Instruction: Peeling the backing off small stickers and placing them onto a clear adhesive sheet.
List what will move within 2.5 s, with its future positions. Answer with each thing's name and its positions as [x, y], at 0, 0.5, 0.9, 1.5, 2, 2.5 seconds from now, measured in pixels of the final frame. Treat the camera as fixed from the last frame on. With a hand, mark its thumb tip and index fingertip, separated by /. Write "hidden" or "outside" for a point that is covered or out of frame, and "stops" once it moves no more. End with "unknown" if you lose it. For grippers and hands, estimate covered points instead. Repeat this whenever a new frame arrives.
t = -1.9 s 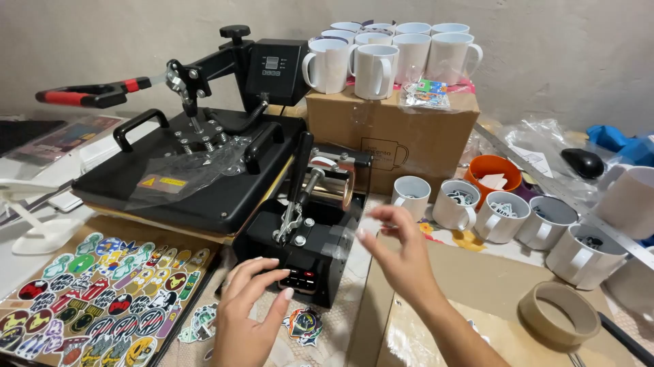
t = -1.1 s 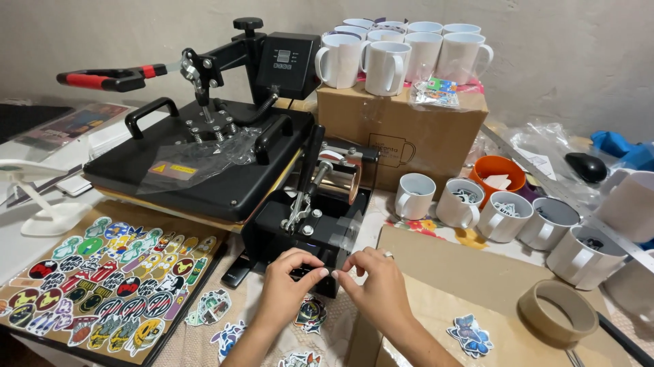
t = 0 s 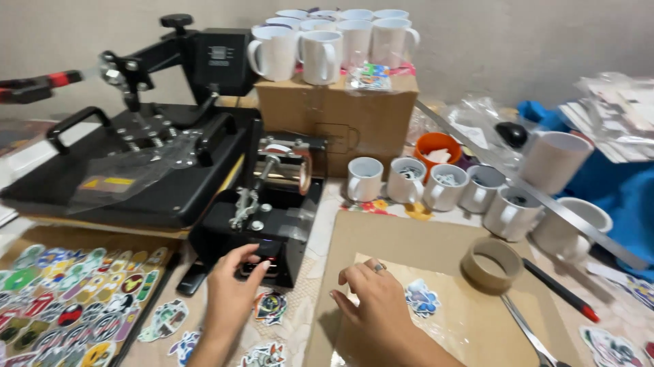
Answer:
left hand: [264, 266]/[257, 247] [300, 289]/[296, 293] [304, 270]/[296, 273] [315, 195]/[303, 200] [312, 199]/[300, 202] [326, 179]/[318, 176]
right hand: [335, 291]/[344, 285] [372, 346]/[376, 304] [321, 278]/[322, 280] [323, 202]/[329, 208] [314, 210]/[322, 214] [337, 203]/[345, 210]

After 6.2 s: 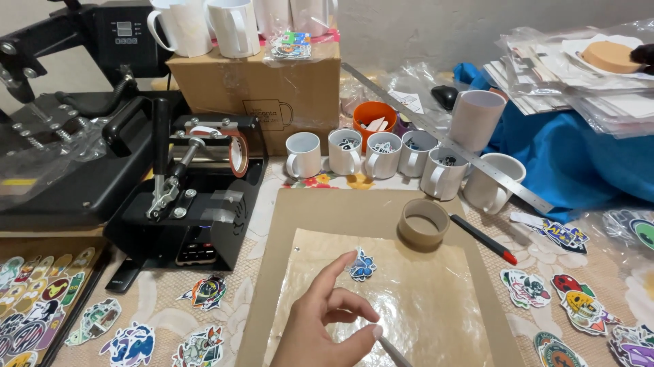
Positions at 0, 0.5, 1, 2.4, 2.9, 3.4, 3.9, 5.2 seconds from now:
black-handled scissors: hidden [437, 330] [431, 298] stops
small white-backed butterfly sticker: hidden hidden [345, 259] [371, 294] [364, 302] [362, 304] [342, 211] [351, 209]
left hand: [376, 326]/[356, 252] [332, 315]/[296, 261] [328, 323]/[290, 271] [368, 306]/[346, 272] [373, 309]/[309, 252] [352, 302]/[309, 255] [307, 308]/[309, 299] [342, 334]/[355, 325]

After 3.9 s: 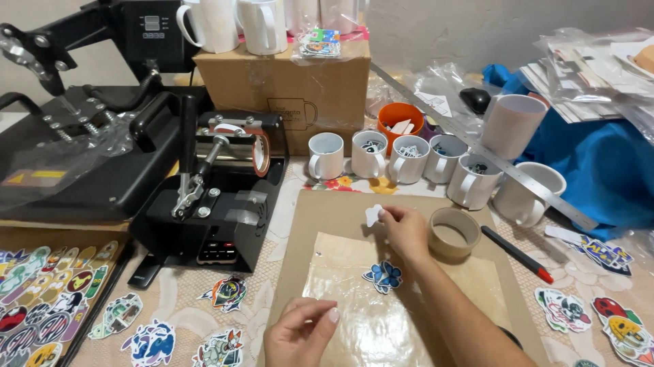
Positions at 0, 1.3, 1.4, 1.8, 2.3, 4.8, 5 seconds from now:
left hand: [335, 314]/[336, 305] [372, 345]/[386, 336] [388, 355]/[403, 351] outside/[421, 361] [380, 364]/[399, 350] [446, 347]/[451, 343] [427, 348]/[420, 317]
right hand: [383, 211]/[379, 210] [439, 326]/[441, 307] [443, 350]/[437, 340] [422, 363]/[422, 365] outside unknown

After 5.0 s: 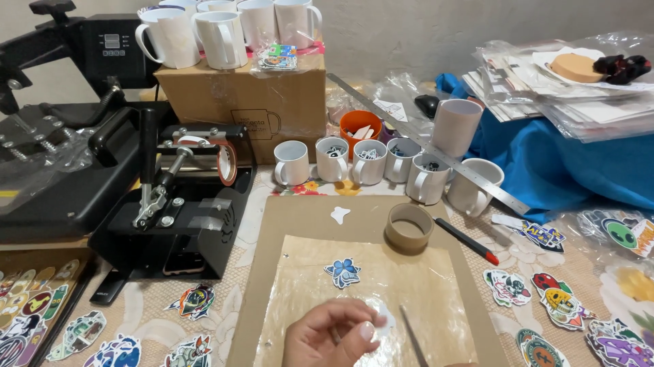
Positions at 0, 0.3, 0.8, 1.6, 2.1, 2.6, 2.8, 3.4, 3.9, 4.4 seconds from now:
black-handled scissors: hidden hidden [441, 332] [437, 301] stops
left hand: [373, 329]/[369, 303] [374, 319]/[342, 243] [377, 324]/[366, 290] unknown

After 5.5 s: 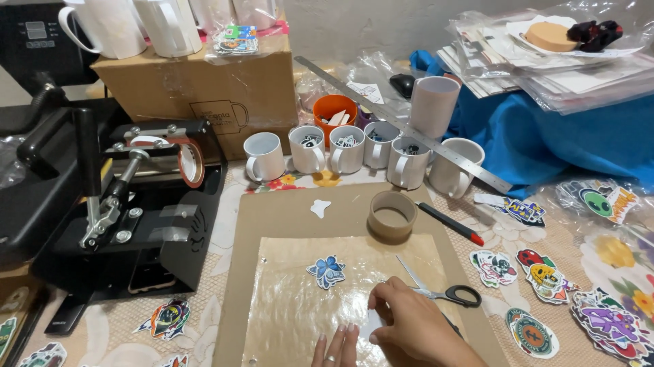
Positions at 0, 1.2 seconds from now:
small white-backed butterfly sticker: [371, 324] [319, 207]
left hand: [374, 363]/[352, 330] [356, 360]/[364, 355]
right hand: [372, 339]/[373, 312] [447, 315]/[440, 292]

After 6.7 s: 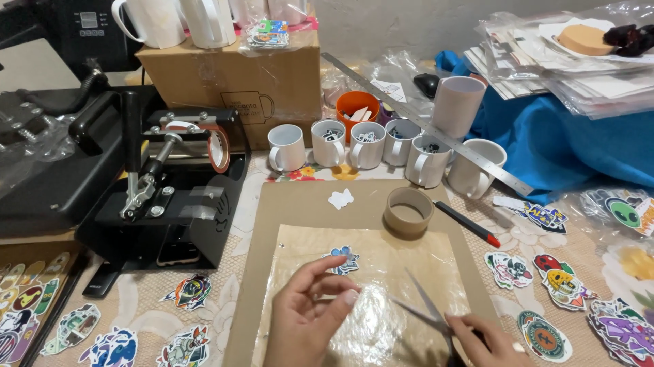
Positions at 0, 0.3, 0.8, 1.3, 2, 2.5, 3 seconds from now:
black-handled scissors: [441, 325] [428, 289] [423, 292] [411, 298] stops
blue butterfly sticker: [342, 256] [342, 256] [337, 255] [335, 233] [340, 280] [341, 285] [343, 289]
left hand: [355, 298]/[347, 261] [308, 308]/[309, 299] [307, 317]/[309, 307] [323, 307]/[330, 302] [348, 295]/[314, 257] [342, 300]/[307, 259] [353, 300]/[302, 256]
right hand: [461, 328]/[448, 319] [437, 312]/[442, 324] [350, 264]/[340, 253] [351, 242]/[353, 242] [356, 294]/[355, 292] [353, 303]/[352, 293] [358, 303]/[362, 299]

